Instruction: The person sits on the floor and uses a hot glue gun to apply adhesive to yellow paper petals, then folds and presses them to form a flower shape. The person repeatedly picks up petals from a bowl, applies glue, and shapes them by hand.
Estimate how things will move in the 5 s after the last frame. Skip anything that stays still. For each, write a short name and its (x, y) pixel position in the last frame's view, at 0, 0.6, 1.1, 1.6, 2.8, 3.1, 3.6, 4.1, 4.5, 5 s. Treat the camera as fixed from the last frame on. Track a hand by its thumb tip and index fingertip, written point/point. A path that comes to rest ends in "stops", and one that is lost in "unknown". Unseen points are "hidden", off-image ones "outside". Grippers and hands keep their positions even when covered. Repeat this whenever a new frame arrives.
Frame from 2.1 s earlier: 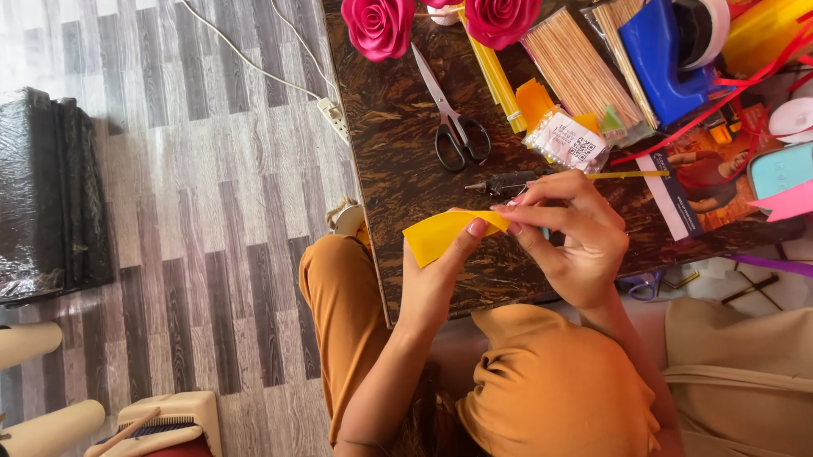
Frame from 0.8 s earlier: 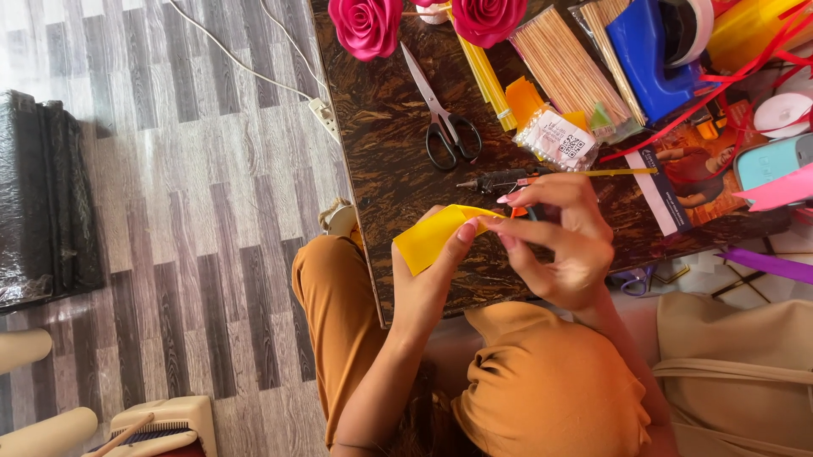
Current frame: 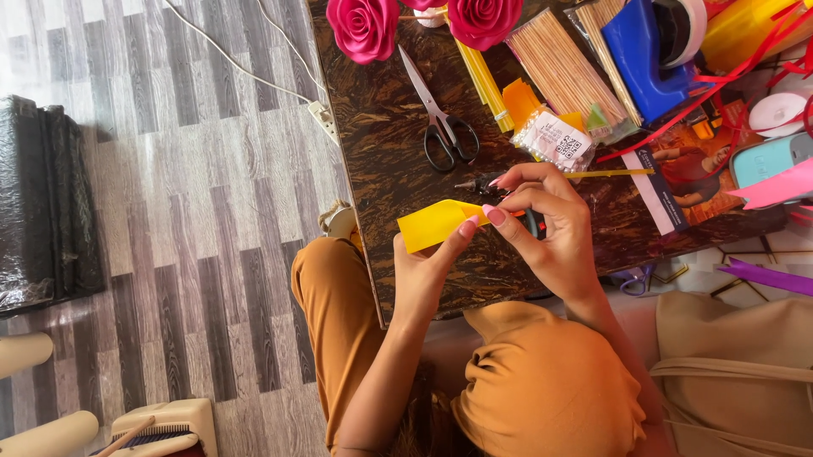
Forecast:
yellow ribbon petal: (437, 223) (436, 223) (439, 219) (411, 207) (414, 201) (416, 201) (414, 203) (414, 203) (413, 200) (402, 205)
black hot glue gun with orange trigger: (497, 185) (497, 185) (497, 185) (517, 184) (527, 170) (524, 171) (525, 172) (526, 174) (523, 178) (533, 175)
left hand: (483, 220)/(468, 215) (469, 211)/(471, 212) (490, 220)/(478, 210) (437, 199)/(438, 199) (426, 193)/(436, 191) (430, 195)/(436, 190) (430, 196)/(436, 190) (429, 198)/(434, 193) (436, 192)/(436, 191) (431, 191)/(427, 198)
right hand: (490, 210)/(496, 216) (489, 207)/(496, 211) (489, 207)/(497, 214) (510, 193)/(545, 202) (523, 191)/(544, 189) (522, 190)/(545, 185) (522, 191)/(546, 186) (524, 191)/(546, 188) (524, 195)/(547, 190) (521, 193)/(551, 192)

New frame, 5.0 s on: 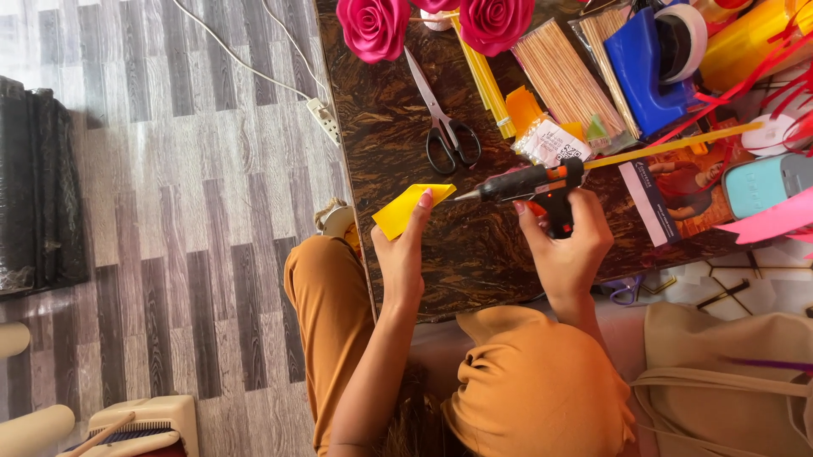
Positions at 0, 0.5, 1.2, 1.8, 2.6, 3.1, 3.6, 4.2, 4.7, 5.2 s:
yellow ribbon petal: (405, 207) (408, 205) (452, 216) (474, 198) (482, 200) (484, 203) (483, 202) (486, 202) (480, 205) (479, 204)
black hot glue gun with orange trigger: (536, 183) (511, 200) stops
left hand: (435, 195)/(429, 201) (446, 198)/(428, 198) (476, 228)/(472, 217) (471, 238)/(483, 233) (480, 244)/(486, 234) (485, 251)/(488, 236) (491, 246)/(492, 234) (488, 245)/(491, 235) (486, 241)/(488, 242) (486, 237)/(490, 241)
right hand: (522, 200)/(552, 201) (509, 219)/(539, 207) (491, 244)/(493, 236) (494, 233)/(495, 231) (491, 237)/(497, 233) (493, 236)/(503, 232) (497, 234)/(506, 232) (498, 231)/(514, 229) (500, 238)/(519, 210) (505, 227)/(517, 206)

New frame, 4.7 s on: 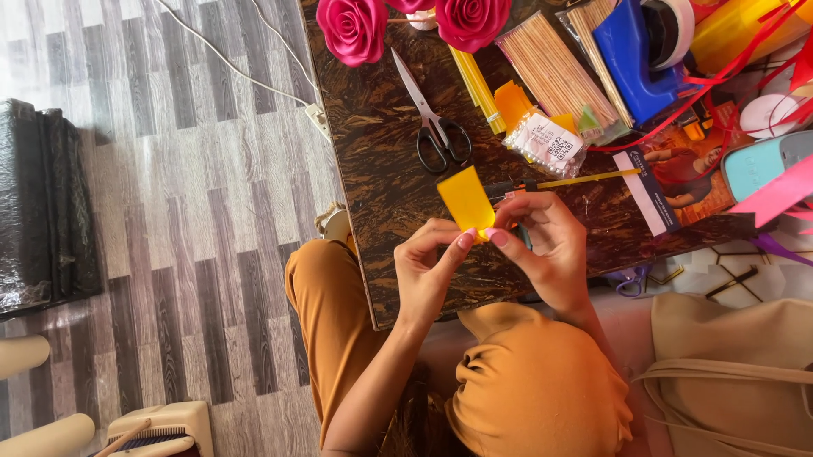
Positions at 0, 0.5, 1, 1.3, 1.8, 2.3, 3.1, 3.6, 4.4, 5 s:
yellow ribbon petal: (466, 202) (465, 201) (464, 206) (465, 212) (422, 212) (415, 216) (444, 223) (445, 224) (444, 226) (453, 229)
black hot glue gun with orange trigger: (506, 189) (506, 189) (506, 189) (506, 189) (501, 198) (528, 177) (530, 174) (526, 174) (509, 178) (482, 194)
left hand: (473, 237)/(475, 238) (473, 234)/(479, 238) (477, 238)/(474, 244) (454, 219)/(455, 212) (415, 207)/(411, 201) (408, 207)/(409, 203) (435, 210)/(436, 214) (436, 212)/(437, 216) (430, 215)/(436, 214) (435, 216)/(445, 214)
right hand: (487, 234)/(505, 205) (492, 223)/(504, 201) (479, 226)/(493, 200) (476, 231)/(487, 204) (491, 221)/(538, 220) (516, 201)/(528, 199) (526, 196)/(548, 194) (523, 197)/(547, 191) (507, 200)/(543, 185) (484, 201)/(488, 190)

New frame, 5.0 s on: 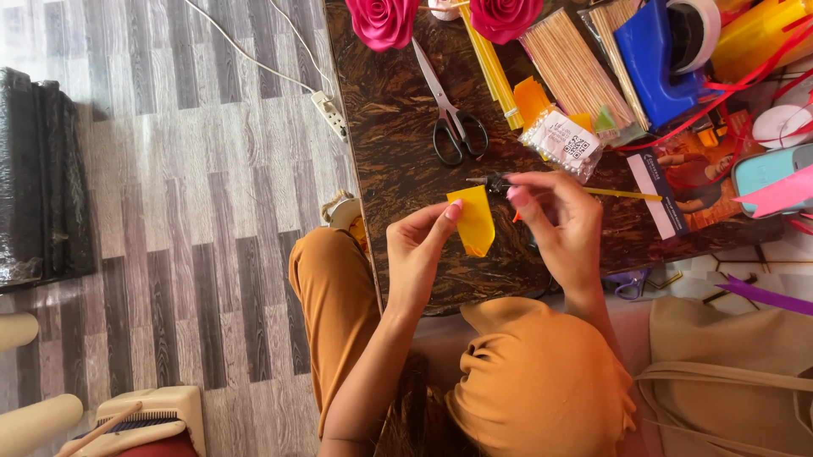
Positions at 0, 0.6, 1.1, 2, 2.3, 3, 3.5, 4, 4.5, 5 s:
yellow ribbon petal: (474, 220) (475, 231) (473, 236) (458, 239) (454, 236) (461, 230) (470, 222) (442, 210) (489, 226) (456, 204)
black hot glue gun with orange trigger: (507, 187) (507, 187) (507, 187) (507, 187) (507, 187) (507, 187) (507, 187) (507, 187) (507, 187) (528, 188)
left hand: (457, 206)/(465, 204) (467, 203)/(478, 200) (466, 200)/(476, 207) (457, 202)/(464, 221) (447, 198)/(458, 212) (454, 201)/(461, 207) (466, 212)/(465, 210) (438, 203)/(439, 199) (484, 228)/(482, 219) (453, 207)/(450, 198)
right hand: (507, 193)/(510, 182) (482, 213)/(478, 211) (485, 218)/(473, 219) (477, 239)/(473, 237) (479, 236)/(470, 230) (481, 223)/(485, 189) (497, 212)/(505, 189) (587, 179)/(562, 209) (497, 202)/(498, 199) (507, 217)/(555, 211)

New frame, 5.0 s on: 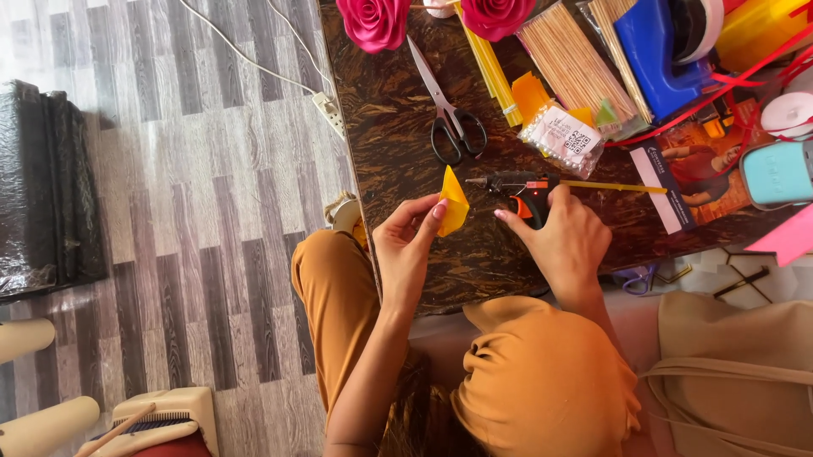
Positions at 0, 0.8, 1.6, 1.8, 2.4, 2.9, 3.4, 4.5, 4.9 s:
yellow ribbon petal: (452, 203) (461, 200) (469, 201) (469, 201) (467, 199) (466, 196) (461, 205) (473, 225) (475, 227)
black hot glue gun with orange trigger: (522, 185) (545, 183) (550, 186) (551, 186) (551, 186) (551, 185) (561, 180) (528, 191) (528, 191)
left hand: (448, 207)/(446, 198) (456, 205)/(452, 195) (462, 208)/(458, 195) (462, 207)/(458, 195) (459, 206)/(456, 192) (457, 206)/(458, 191) (456, 211)/(453, 198) (469, 232)/(464, 214) (467, 224)/(468, 210)
right hand: (506, 215)/(555, 208) (529, 206)/(551, 210) (536, 208)/(556, 200) (537, 206)/(557, 197) (533, 202)/(557, 193) (532, 203)/(557, 197) (528, 204)/(557, 204) (483, 220)/(478, 201) (485, 217)/(482, 207)

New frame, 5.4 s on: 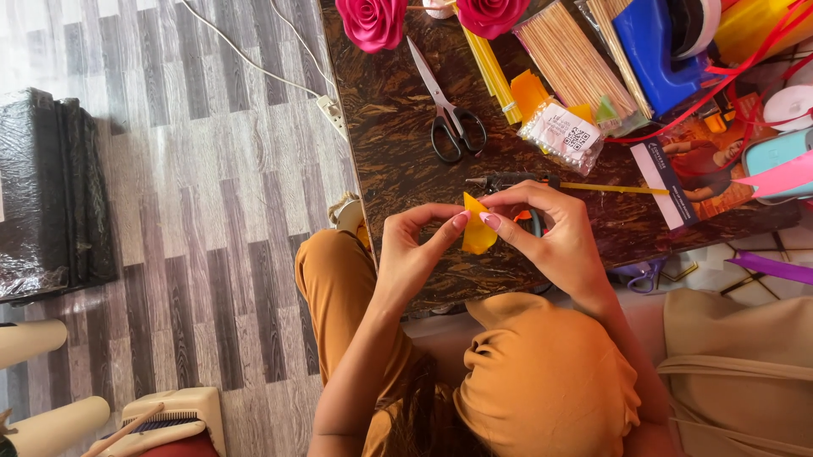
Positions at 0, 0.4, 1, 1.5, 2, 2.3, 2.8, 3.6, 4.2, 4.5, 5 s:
yellow ribbon petal: (478, 226) (480, 232) (479, 237) (479, 247) (482, 255) (483, 256) (477, 240) (485, 237) (483, 249) (479, 246) (331, 202)
left hand: (470, 219)/(470, 211) (470, 225)/(474, 218) (469, 224)/(475, 216) (473, 228)/(479, 220) (468, 233)/(477, 226) (473, 252)/(476, 238) (469, 233)/(466, 197) (489, 234)/(486, 222) (488, 234)/(485, 233) (477, 236)/(477, 228) (326, 196)/(328, 196)
right hand: (485, 216)/(481, 202) (481, 217)/(477, 207) (480, 217)/(478, 204) (484, 228)/(480, 219) (491, 230)/(482, 229) (489, 231)/(482, 230) (487, 217)/(489, 210) (489, 215)/(491, 217) (485, 219)/(489, 217) (488, 215)/(491, 213) (565, 278)/(537, 291)

